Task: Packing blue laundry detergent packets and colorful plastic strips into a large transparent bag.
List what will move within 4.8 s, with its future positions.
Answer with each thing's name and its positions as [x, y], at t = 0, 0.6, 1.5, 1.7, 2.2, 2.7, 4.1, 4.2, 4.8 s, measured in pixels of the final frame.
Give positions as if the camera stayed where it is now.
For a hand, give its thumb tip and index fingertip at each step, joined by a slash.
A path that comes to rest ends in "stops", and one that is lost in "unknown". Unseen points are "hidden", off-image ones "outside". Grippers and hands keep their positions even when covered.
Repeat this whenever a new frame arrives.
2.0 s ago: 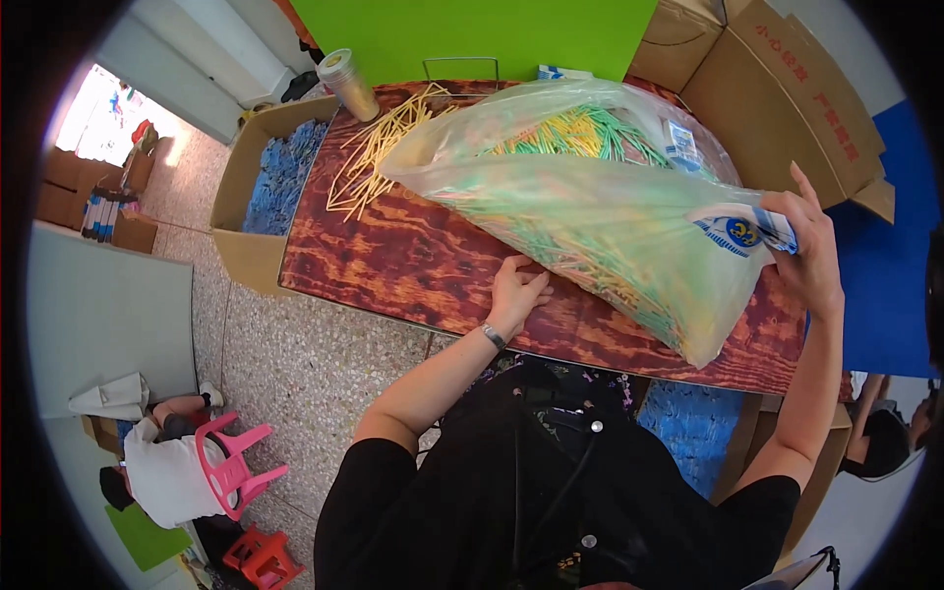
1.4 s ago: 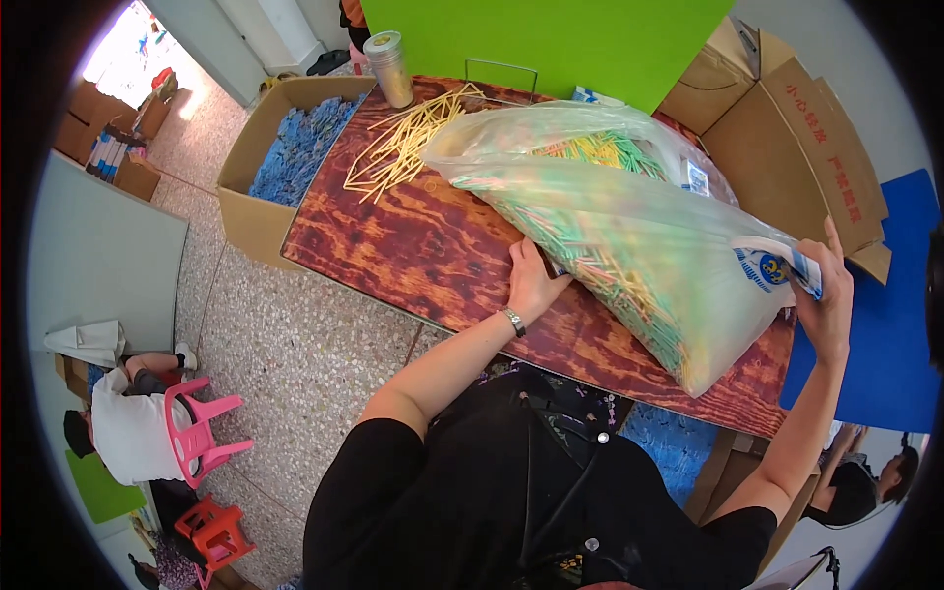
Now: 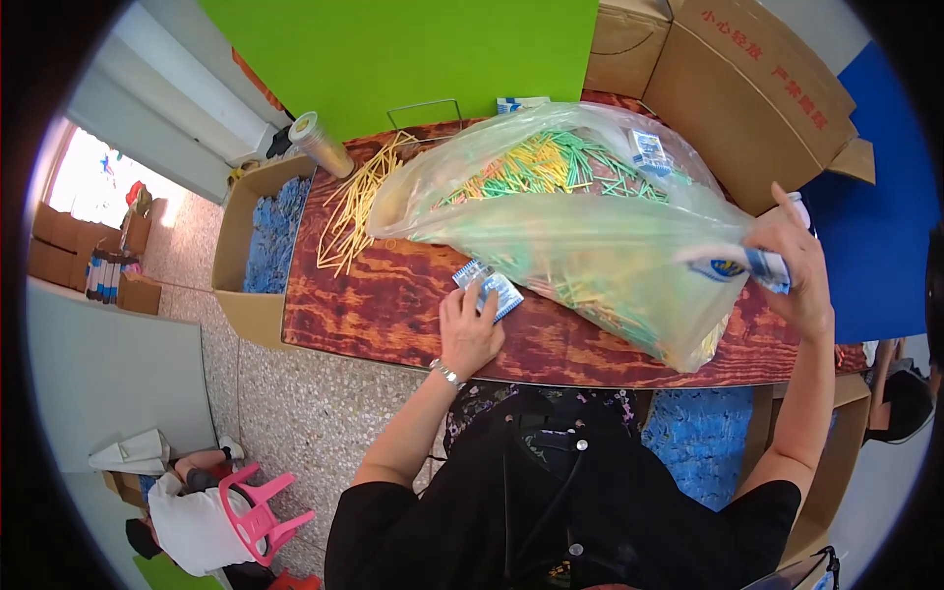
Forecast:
large transparent bag of colorful strips: [575, 224] [571, 241] [565, 222] [560, 228] [558, 232] [556, 209] [607, 224] [602, 220] [621, 222]
stack of blue packets with logo: [737, 265] [629, 374] [600, 265] [629, 309] [555, 199] [531, 181] [636, 172] [624, 147] [654, 101]
blue and white packet: [488, 289] [475, 296] [455, 306] stops
left hand: [502, 323]/[489, 291] [488, 329]/[496, 302] [446, 223]/[440, 211] [430, 182]/[420, 161] [426, 181]/[420, 167] [448, 174]/[462, 171] [542, 165]/[552, 159] [515, 178]/[528, 174] [568, 175]/[580, 171]
right hand: [753, 268]/[751, 249] [651, 379]/[634, 355] [613, 273]/[606, 256] [638, 309]/[629, 294] [570, 211]/[561, 196] [554, 188]/[525, 178] [644, 181]/[635, 162] [639, 161]/[627, 141] [670, 116]/[664, 99]

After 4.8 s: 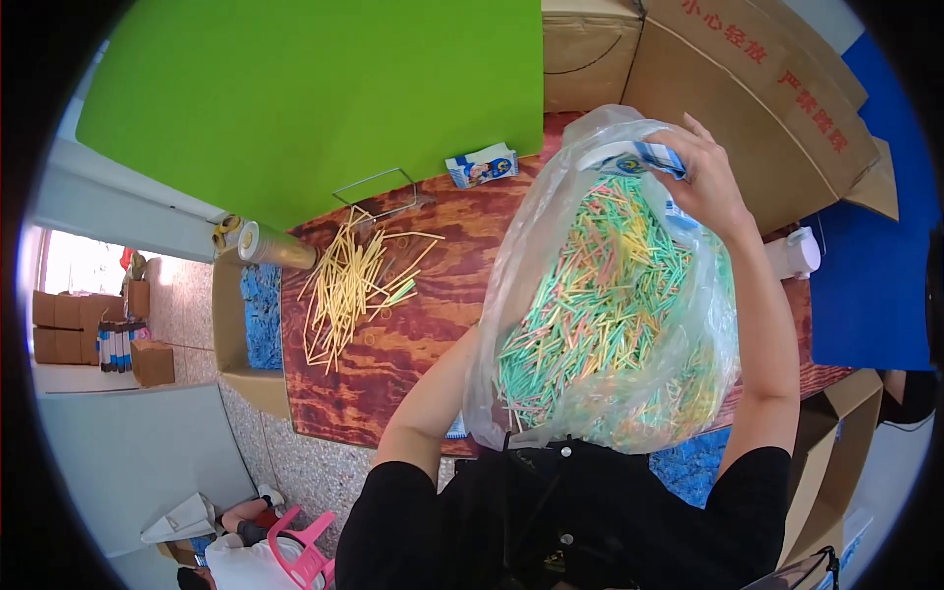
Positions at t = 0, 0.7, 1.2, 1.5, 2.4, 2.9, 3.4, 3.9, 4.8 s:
large transparent bag of colorful strips: [605, 295] [592, 290] [578, 297] stops
stack of blue packets with logo: [634, 159] [501, 222] [545, 460] [553, 459] [459, 361] [455, 354] [480, 389] [468, 427] [468, 427]
left hand: [538, 254]/[554, 236] [440, 276]/[440, 268] [493, 400]/[489, 381] [505, 416]/[493, 403] [467, 325]/[470, 322] [466, 327]/[459, 337] [488, 359]/[470, 364] [493, 336]/[479, 314] [508, 336]/[504, 343]
right hand: [657, 166]/[648, 146] [539, 194]/[523, 181] [576, 429]/[563, 423] [579, 445]/[566, 432] [482, 312]/[483, 288] [488, 298]/[484, 287] [505, 302]/[503, 293] [521, 325]/[523, 319] [654, 229]/[652, 227]

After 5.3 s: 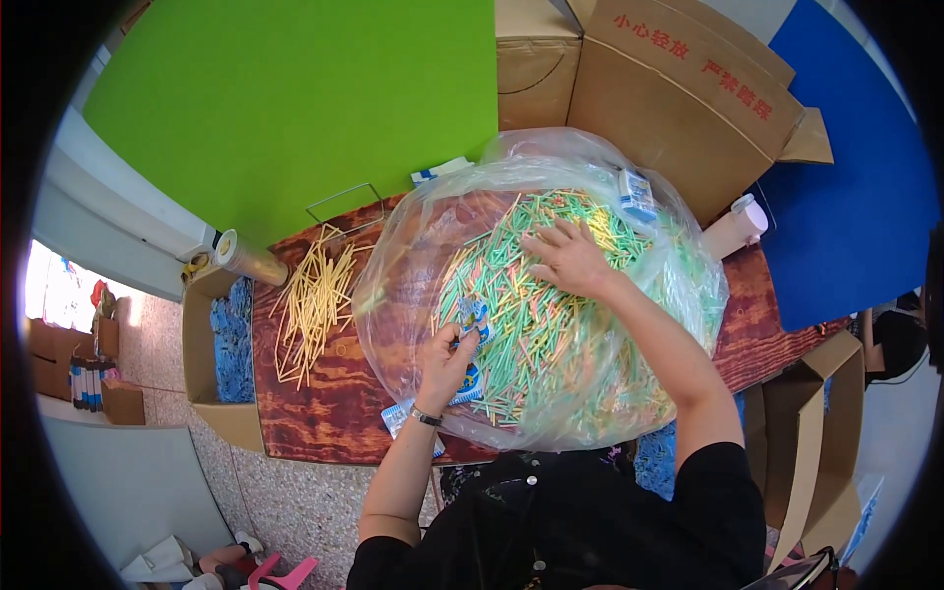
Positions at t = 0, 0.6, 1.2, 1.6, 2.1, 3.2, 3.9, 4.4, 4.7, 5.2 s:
single blue packet with logo: [474, 317] [477, 322] [480, 327] [483, 326] [504, 291] [483, 320] stops
small bunch of colorful strips: hidden hidden hidden hidden [546, 276] hidden [518, 298] [509, 303] stops
right hand: [536, 271]/[525, 234] [540, 259]/[535, 249] [544, 257]/[548, 252] [556, 255]/[554, 246] [550, 288]/[557, 281] [593, 272]/[585, 257] [518, 316]/[528, 311] [513, 319]/[524, 309] [527, 314]/[537, 299] [526, 310]/[532, 294]

